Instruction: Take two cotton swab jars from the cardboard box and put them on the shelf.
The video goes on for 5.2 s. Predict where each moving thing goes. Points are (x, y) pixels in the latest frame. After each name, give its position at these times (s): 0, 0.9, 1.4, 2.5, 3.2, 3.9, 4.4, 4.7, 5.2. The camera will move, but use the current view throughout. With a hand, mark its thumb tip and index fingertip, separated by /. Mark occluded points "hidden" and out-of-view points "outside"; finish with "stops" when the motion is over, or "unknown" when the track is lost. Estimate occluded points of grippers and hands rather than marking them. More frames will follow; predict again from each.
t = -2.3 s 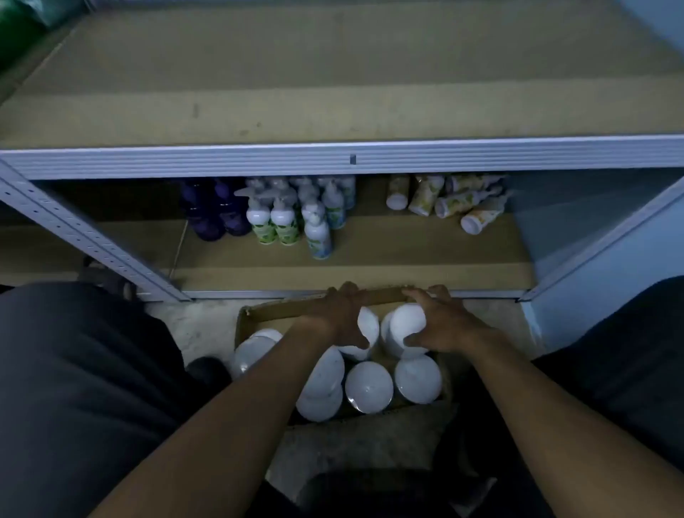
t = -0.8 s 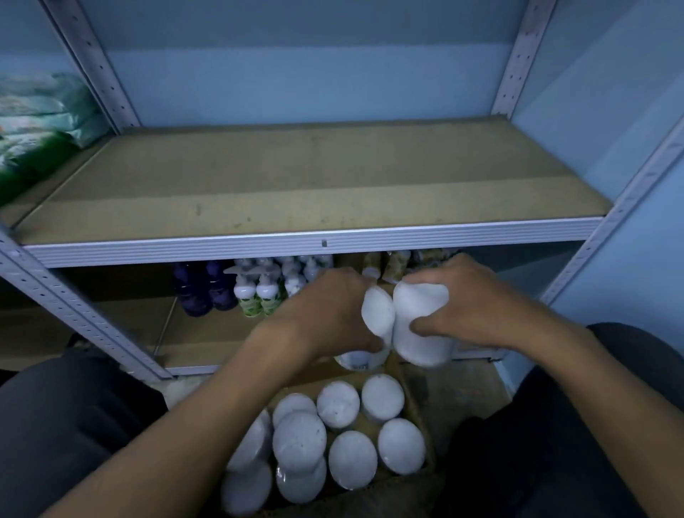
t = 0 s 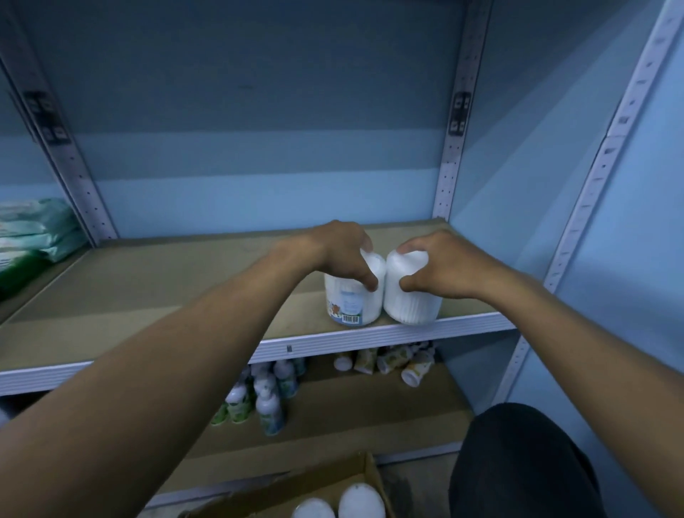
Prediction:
white cotton swab jar: (355, 292) (379, 291) (386, 277) (404, 236) (408, 223) (405, 216) (406, 219) (402, 212) (402, 212)
white cotton swab jar: (411, 289) (418, 291) (425, 279) (434, 235) (433, 221) (429, 213) (433, 217) (436, 211) (436, 211)
left hand: (377, 284)/(371, 248) (387, 291)/(378, 261) (394, 275)/(386, 254) (413, 235)/(407, 214) (417, 217)/(408, 204) (415, 210)/(406, 195) (414, 213)/(408, 191) (405, 224)/(401, 202) (371, 307)/(370, 275)
right hand: (394, 289)/(393, 254) (433, 294)/(411, 263) (439, 283)/(421, 256) (442, 233)/(431, 211) (441, 218)/(432, 198) (436, 210)/(429, 192) (433, 217)/(433, 187) (426, 232)/(427, 206) (397, 310)/(394, 270)

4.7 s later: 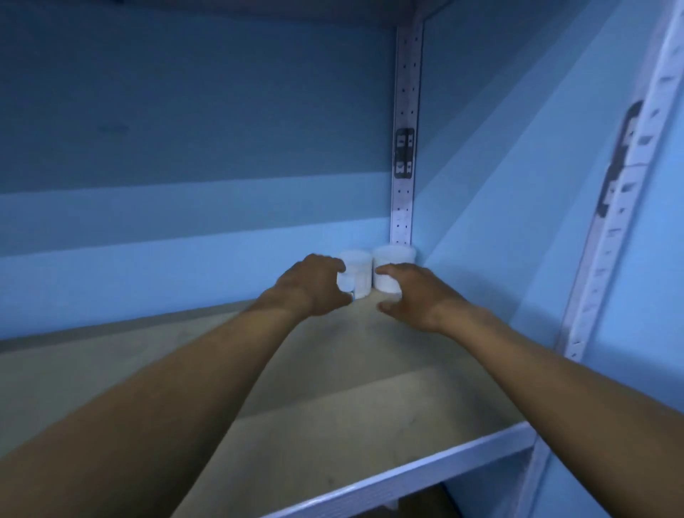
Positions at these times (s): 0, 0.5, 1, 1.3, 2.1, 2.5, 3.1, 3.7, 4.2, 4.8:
white cotton swab jar: hidden hidden hidden hidden outside outside outside hidden outside (141, 500)
white cotton swab jar: hidden hidden outside outside outside outside outside hidden outside (258, 475)
left hand: (349, 296)/(343, 264) (273, 498)/(279, 414) outside outside outside outside outside outside outside/(98, 399) (188, 472)/(230, 361)
right hand: (378, 306)/(376, 268) (326, 492)/(319, 399) outside outside outside outside outside outside (162, 489)/(168, 405) (261, 456)/(261, 399)

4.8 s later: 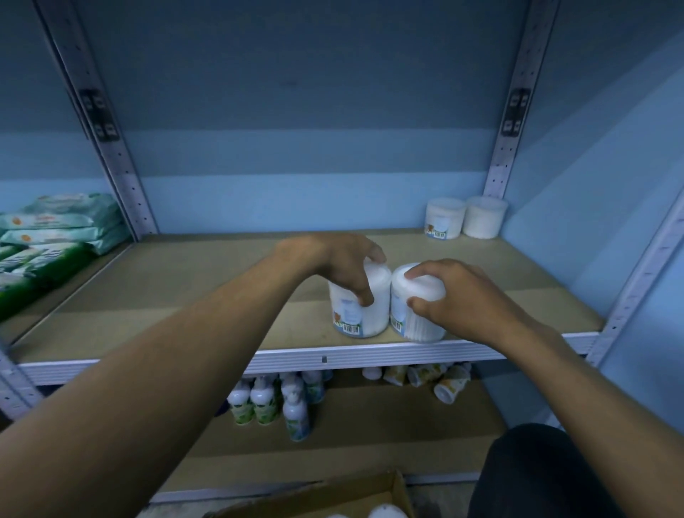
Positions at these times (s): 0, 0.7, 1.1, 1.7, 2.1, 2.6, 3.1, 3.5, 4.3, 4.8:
white cotton swab jar: (360, 301) (368, 303) (369, 281) (377, 253) (379, 239) (379, 227) (379, 222) (372, 220) stops
white cotton swab jar: (417, 303) (412, 299) (408, 279) (408, 251) (406, 238) (404, 225) (401, 221) (406, 221) stops
left hand: (372, 300)/(383, 253) (369, 312)/(375, 267) (372, 289)/(375, 252) (379, 257)/(377, 232) (380, 243)/(376, 220) (381, 229)/(375, 209) (380, 222)/(374, 204) (382, 222)/(374, 192) (367, 300)/(362, 262) (339, 431)/(335, 380)
right hand: (410, 301)/(406, 275) (433, 310)/(408, 277) (429, 287)/(405, 258) (426, 252)/(406, 231) (424, 235)/(405, 219) (416, 223)/(402, 207) (412, 221)/(401, 203) (407, 220)/(405, 189) (388, 302)/(385, 265) (384, 420)/(381, 374)

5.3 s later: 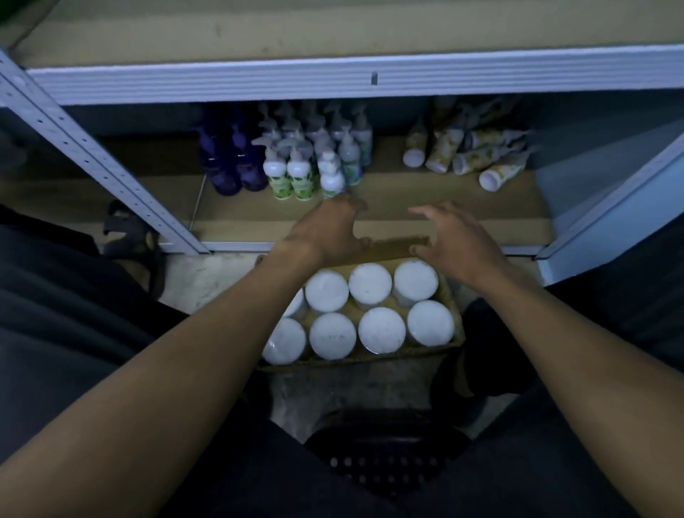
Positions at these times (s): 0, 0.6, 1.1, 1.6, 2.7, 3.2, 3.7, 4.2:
white cotton swab jar: (370, 284) (370, 284) (378, 281) (378, 282) (356, 178) outside outside outside
white cotton swab jar: (415, 281) (415, 281) (406, 283) (406, 285) (434, 186) outside outside outside
left hand: (371, 239)/(366, 202) (377, 281)/(369, 248) (383, 298)/(377, 260) (380, 300)/(375, 260) (386, 187)/(372, 132) outside outside outside
right hand: (411, 247)/(411, 207) (405, 285)/(403, 244) (395, 297)/(399, 258) (405, 296)/(399, 262) (405, 169)/(403, 134) outside outside outside

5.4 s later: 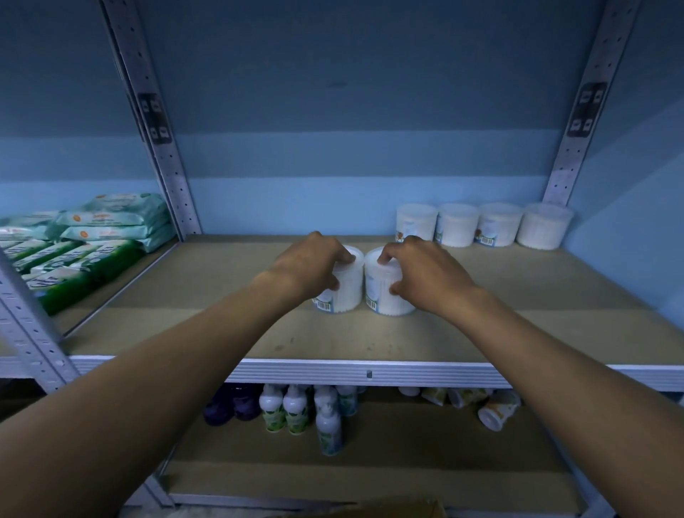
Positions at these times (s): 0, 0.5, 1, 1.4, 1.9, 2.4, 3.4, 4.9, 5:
white cotton swab jar: (340, 281) (340, 255) (340, 240) (339, 231) (339, 230) (344, 233) stops
white cotton swab jar: (388, 282) (381, 258) (374, 240) (372, 231) (373, 229) (379, 228) stops
left hand: (333, 283)/(349, 252) (335, 257)/(347, 233) (338, 239)/(345, 218) (339, 225)/(346, 207) (341, 225)/(347, 202) (343, 252)/(344, 229) outside/(362, 445) outside outside
right hand: (401, 283)/(380, 258) (387, 254)/(376, 234) (382, 235)/(371, 220) (380, 226)/(371, 211) (371, 230)/(368, 203) (367, 269)/(367, 233) outside/(411, 435) outside outside

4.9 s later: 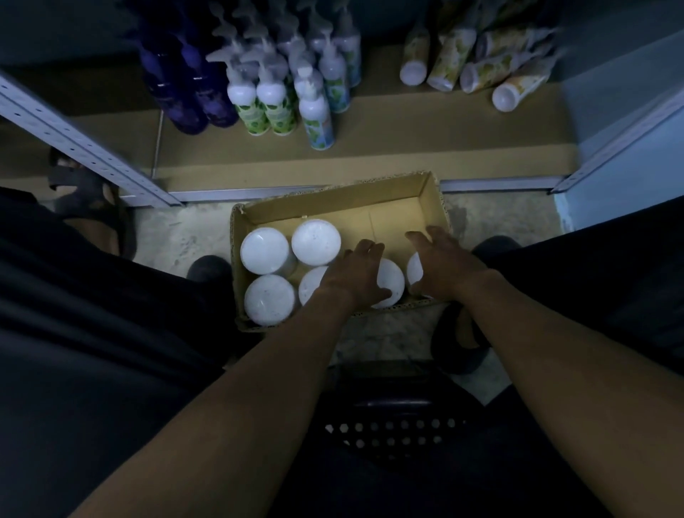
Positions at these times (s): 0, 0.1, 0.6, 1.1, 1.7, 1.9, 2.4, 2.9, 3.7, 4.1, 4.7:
white cotton swab jar: (385, 282) (386, 281) (390, 278) (391, 279) (391, 274) (384, 255) (359, 160) hidden hidden hidden hidden
white cotton swab jar: (419, 271) (419, 271) (417, 271) (415, 271) (413, 264) (409, 245) (429, 146) hidden hidden hidden hidden
left hand: (388, 294)/(378, 245) (389, 297)/(379, 247) (398, 298)/(387, 254) (397, 297)/(387, 256) (403, 294)/(385, 255) (395, 275)/(376, 235) (384, 198)/(368, 132) outside outside outside outside
right hand: (408, 288)/(410, 230) (410, 289)/(410, 234) (410, 294)/(414, 247) (407, 293)/(414, 252) (407, 284)/(409, 245) (402, 265)/(404, 222) (408, 178)/(417, 97) outside outside outside outside

